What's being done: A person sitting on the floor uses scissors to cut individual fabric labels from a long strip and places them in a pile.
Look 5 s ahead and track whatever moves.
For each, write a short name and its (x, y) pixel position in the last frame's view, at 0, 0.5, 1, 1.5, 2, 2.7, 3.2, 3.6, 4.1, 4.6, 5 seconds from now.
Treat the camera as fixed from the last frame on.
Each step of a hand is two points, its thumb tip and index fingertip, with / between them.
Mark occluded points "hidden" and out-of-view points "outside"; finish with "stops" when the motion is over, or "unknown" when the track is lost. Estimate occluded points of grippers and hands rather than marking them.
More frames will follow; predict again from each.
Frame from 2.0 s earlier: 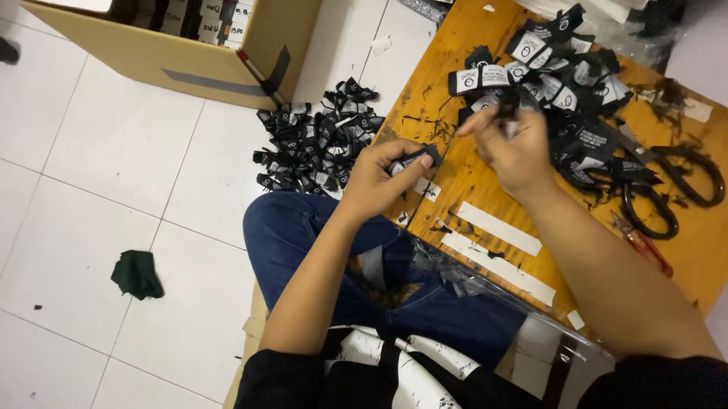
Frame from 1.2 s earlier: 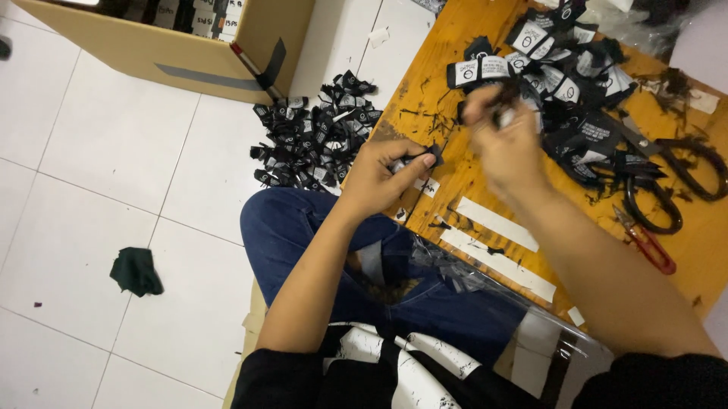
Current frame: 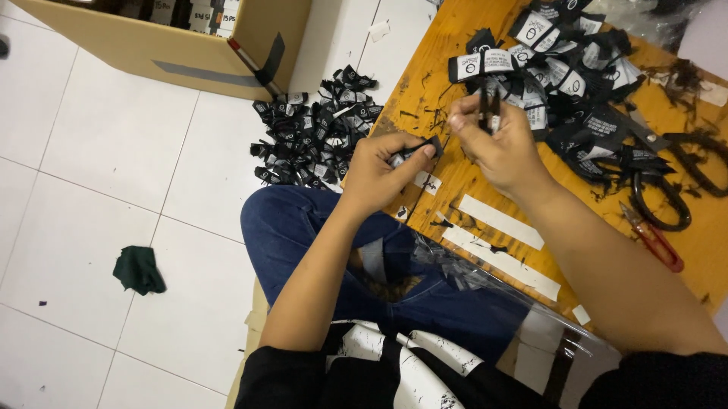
black fabric label bundle: (415, 151) (404, 141) (401, 137) (403, 137) (403, 138) (403, 137) (405, 137) (408, 139) stops
black thread snips: (490, 110) (461, 141) (440, 138) stops
left hand: (427, 147)/(433, 151) (422, 143)/(418, 137) (415, 127)/(418, 131) (415, 127)/(419, 128) (415, 128)/(419, 128) (417, 128)/(420, 129) (419, 129)/(420, 127) (423, 132)/(424, 130) (424, 131)/(425, 129) (424, 131)/(426, 127) (428, 134)/(430, 131)
right hand: (449, 118)/(452, 113) (467, 114)/(447, 149) (446, 127)/(445, 167) (442, 122)/(449, 169) (440, 124)/(453, 174) (441, 123)/(457, 174) (446, 119)/(457, 172) stops

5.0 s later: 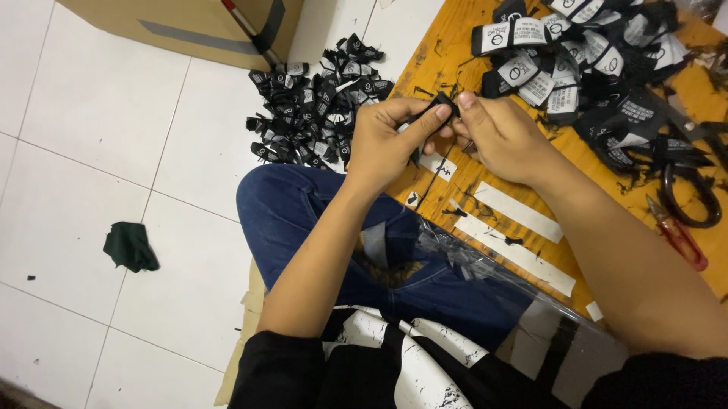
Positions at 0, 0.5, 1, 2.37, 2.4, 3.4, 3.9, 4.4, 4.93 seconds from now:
black thread snips: (457, 112) (458, 112) (490, 100) (504, 104) (504, 104) (496, 101) (502, 93) (498, 96) (502, 101)
left hand: (445, 111)/(447, 108) (447, 110)/(448, 107) (433, 108)/(450, 111) (423, 109)/(448, 100) (423, 108)/(448, 101) (450, 129)/(444, 126) (438, 117)/(450, 114) (436, 120)/(448, 112) (445, 122)/(451, 114)
right hand: (467, 91)/(474, 154) (467, 88)/(476, 153) (448, 115)/(461, 104) (449, 123)/(457, 119) (451, 121)/(458, 118) (464, 109)/(465, 103) (458, 116)/(463, 95) (451, 123)/(459, 100) (452, 125)/(459, 108)

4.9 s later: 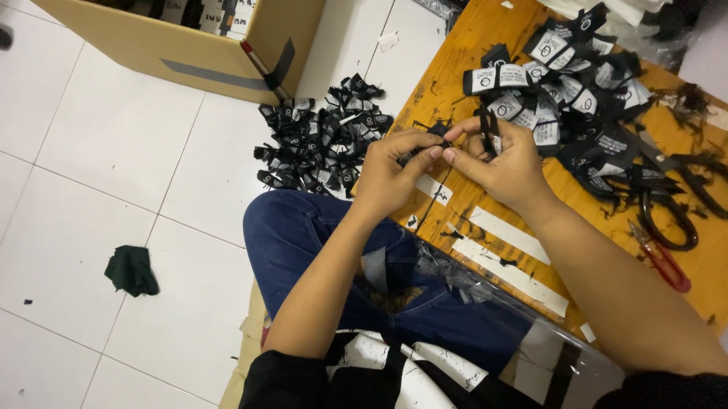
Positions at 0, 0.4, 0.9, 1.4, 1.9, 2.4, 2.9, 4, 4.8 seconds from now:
black thread snips: (490, 132) (494, 127) (455, 141) stops
left hand: (441, 150)/(446, 143) (442, 149)/(444, 139) (422, 134)/(428, 124) stops
right hand: (447, 153)/(453, 138) (452, 143)/(457, 132) (468, 124)/(449, 167) (459, 127)/(451, 178) (462, 128)/(460, 181) (463, 125)/(464, 177) (463, 126)/(466, 176) stops

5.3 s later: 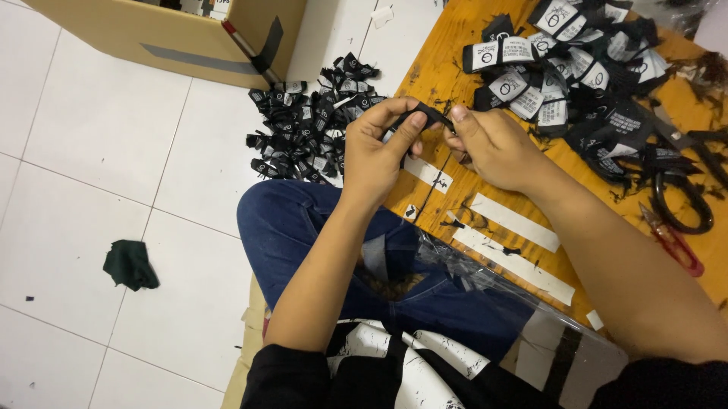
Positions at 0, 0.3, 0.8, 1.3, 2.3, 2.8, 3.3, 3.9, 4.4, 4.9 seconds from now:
black fabric label bundle: (411, 119) (413, 119) (415, 120) (416, 121) (419, 122) (419, 122) (420, 121) (428, 128) (419, 123) (430, 124)
black thread snips: (449, 125) (452, 125) (454, 126) (452, 126) (452, 125) (453, 125) (458, 113) (484, 103) (481, 131) (479, 111)
left hand: (422, 114)/(423, 107) (424, 114)/(425, 107) (427, 116)/(428, 108) (429, 116)/(430, 108) (433, 119)/(431, 110) (432, 119)/(431, 110) (432, 118)/(431, 107) (424, 119)/(429, 88) (394, 99)/(428, 88) (422, 115)/(441, 102)
right hand: (462, 102)/(471, 163) (463, 102)/(470, 160) (461, 104)/(474, 165) (460, 105)/(473, 164) (460, 103)/(473, 163) (461, 102)/(475, 159) (471, 93)/(471, 151) (448, 119)/(462, 124) (425, 147)/(436, 135) (442, 136)/(447, 120)

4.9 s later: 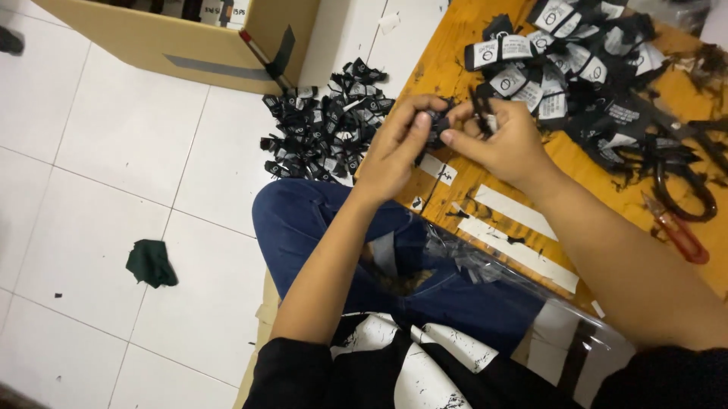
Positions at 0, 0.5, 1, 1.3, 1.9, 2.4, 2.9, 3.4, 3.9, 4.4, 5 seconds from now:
black thread snips: (481, 114) (494, 101) (498, 99) (528, 81) (459, 124) stops
left hand: (425, 117)/(443, 105) (442, 144)/(447, 128) (442, 139)/(445, 133) (439, 137)/(443, 125) (428, 123)/(433, 117) (432, 122)/(434, 122) (432, 123)/(434, 122) (433, 122)/(433, 122) (435, 123)/(435, 121) (437, 125)/(435, 121) (443, 128)/(438, 125)
right hand: (445, 138)/(450, 123) (458, 118)/(461, 115) (467, 114)/(466, 113) (510, 80)/(499, 119) (467, 111)/(459, 149) (464, 114)/(455, 149) (459, 115)/(461, 151) stops

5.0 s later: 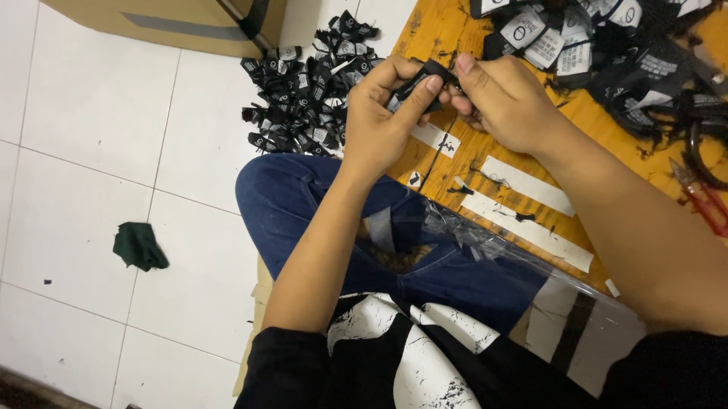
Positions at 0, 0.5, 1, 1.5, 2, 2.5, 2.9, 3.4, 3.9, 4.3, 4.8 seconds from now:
black thread snips: (455, 82) (454, 80) (468, 62) (481, 80) (495, 68) (514, 46) (535, 51) (458, 76) stops
left hand: (438, 85)/(433, 82) (439, 85)/(436, 82) (429, 79)/(428, 77) (417, 70)/(424, 77) (412, 70)/(427, 57) (438, 85)/(437, 83) (429, 80)/(433, 76) (430, 79)/(430, 75) (430, 77)/(432, 75) (430, 78)/(432, 77) (435, 82)/(433, 83)
right hand: (461, 62)/(460, 114) (458, 60)/(467, 115) (481, 43)/(477, 100) (431, 112)/(446, 105) (449, 84)/(453, 77) (464, 63)/(466, 60) (568, 10)/(502, 64) (465, 55)/(460, 106) stops

